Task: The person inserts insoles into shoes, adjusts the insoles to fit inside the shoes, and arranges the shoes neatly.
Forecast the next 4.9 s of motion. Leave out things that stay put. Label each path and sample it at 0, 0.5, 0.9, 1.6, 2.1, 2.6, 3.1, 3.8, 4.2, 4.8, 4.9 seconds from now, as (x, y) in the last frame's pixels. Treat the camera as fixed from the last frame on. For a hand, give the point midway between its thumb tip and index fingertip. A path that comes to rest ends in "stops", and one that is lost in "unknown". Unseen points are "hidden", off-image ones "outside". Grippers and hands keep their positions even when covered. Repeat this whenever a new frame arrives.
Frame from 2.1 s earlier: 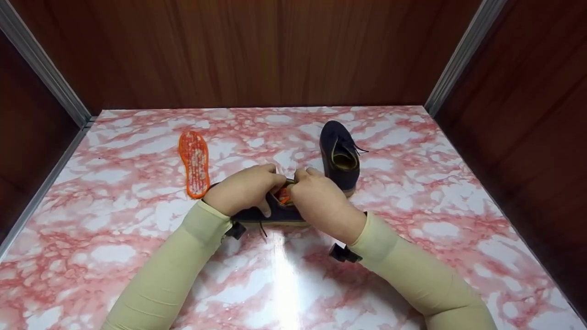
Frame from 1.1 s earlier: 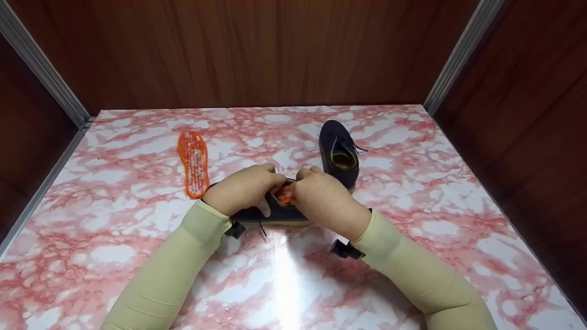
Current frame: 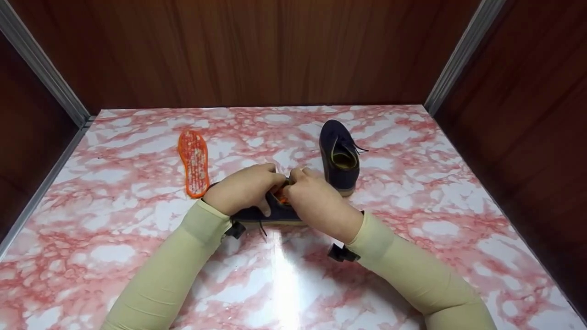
right hand: (296, 193) (296, 192) (295, 195) (288, 206) (290, 210) (288, 208) (295, 211) (287, 205) stops

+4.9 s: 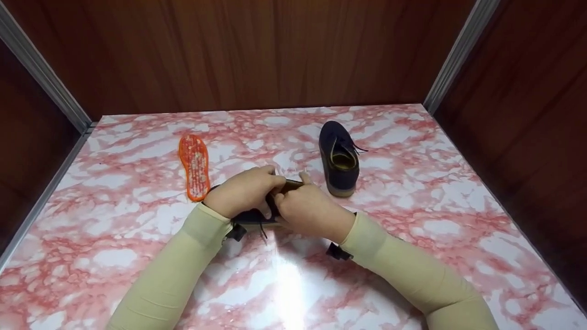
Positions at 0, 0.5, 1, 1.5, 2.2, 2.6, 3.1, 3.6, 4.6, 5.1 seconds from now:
navy lace-up shoe: (262, 208) (263, 208) (263, 208) (262, 208) (263, 207) (263, 206) (258, 199) (231, 186) (165, 171) (145, 171)
orange patterned insole: hidden hidden hidden (285, 198) (288, 197) (291, 198) (286, 195) (254, 179) (188, 161) (169, 159)
left hand: (278, 205) (278, 206) (277, 205) (277, 205) (290, 198) (286, 203) (281, 197) (253, 183) (191, 160) (170, 160)
right hand: (286, 209) (288, 210) (293, 212) (294, 192) (296, 194) (308, 202) (323, 203) stops

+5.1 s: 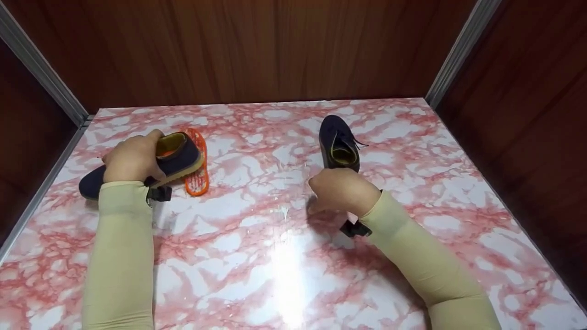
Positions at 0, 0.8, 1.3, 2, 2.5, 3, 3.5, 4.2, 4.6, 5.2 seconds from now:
navy lace-up shoe: (143, 166) (128, 173) (132, 171) stops
navy lace-up shoe: (338, 151) (338, 151) (338, 151) (338, 151) (339, 151) (338, 152) (338, 153) (336, 151) (332, 151) (319, 153)
orange patterned insole: (167, 153) (149, 147) (152, 143) (158, 140) (158, 139) hidden hidden (156, 142) stops
left hand: (168, 154) (147, 150) (149, 145) (157, 141) (158, 141) (170, 134) (202, 139) (211, 156) (213, 167) (217, 171)
right hand: (320, 201) (320, 201) (319, 202) (317, 197) (326, 142) (340, 141) (340, 144) (339, 148) (339, 152) (337, 155)

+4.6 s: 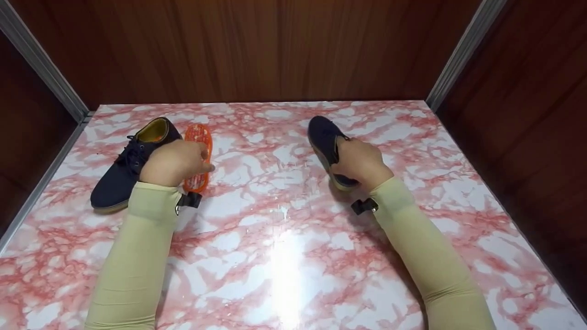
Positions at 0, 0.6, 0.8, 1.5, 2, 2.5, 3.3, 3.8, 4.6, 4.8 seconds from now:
navy lace-up shoe: (333, 151) (319, 154) (318, 155) (314, 157) (312, 157) (309, 160) (305, 165) (300, 172) (292, 183) (289, 187)
right hand: (340, 153) (338, 156) (337, 156) (335, 157) (333, 152) (336, 157) (335, 162) (330, 169) (324, 179) (320, 181)

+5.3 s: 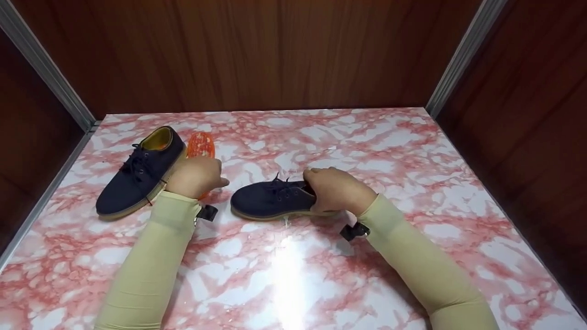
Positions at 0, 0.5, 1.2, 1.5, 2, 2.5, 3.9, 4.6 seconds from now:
navy lace-up shoe: (285, 200) (276, 208) (271, 210) stops
left hand: (227, 182) (228, 182) (248, 194) (260, 204) (263, 211) (258, 199) (213, 163) (209, 159)
right hand: (315, 195) (305, 201) (297, 206) stops

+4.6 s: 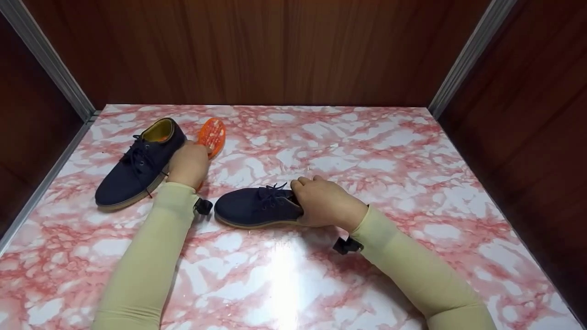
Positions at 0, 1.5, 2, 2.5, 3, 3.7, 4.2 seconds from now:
orange patterned insole: (205, 149) (213, 140) (222, 135) (235, 133) (253, 131) (291, 140) (300, 141)
left hand: (210, 153) (212, 145) (221, 140) (232, 141) (249, 141) (283, 150) (293, 152)
right hand: (300, 203) (299, 202) (299, 203) (295, 203) (293, 182) (295, 154) (298, 150)

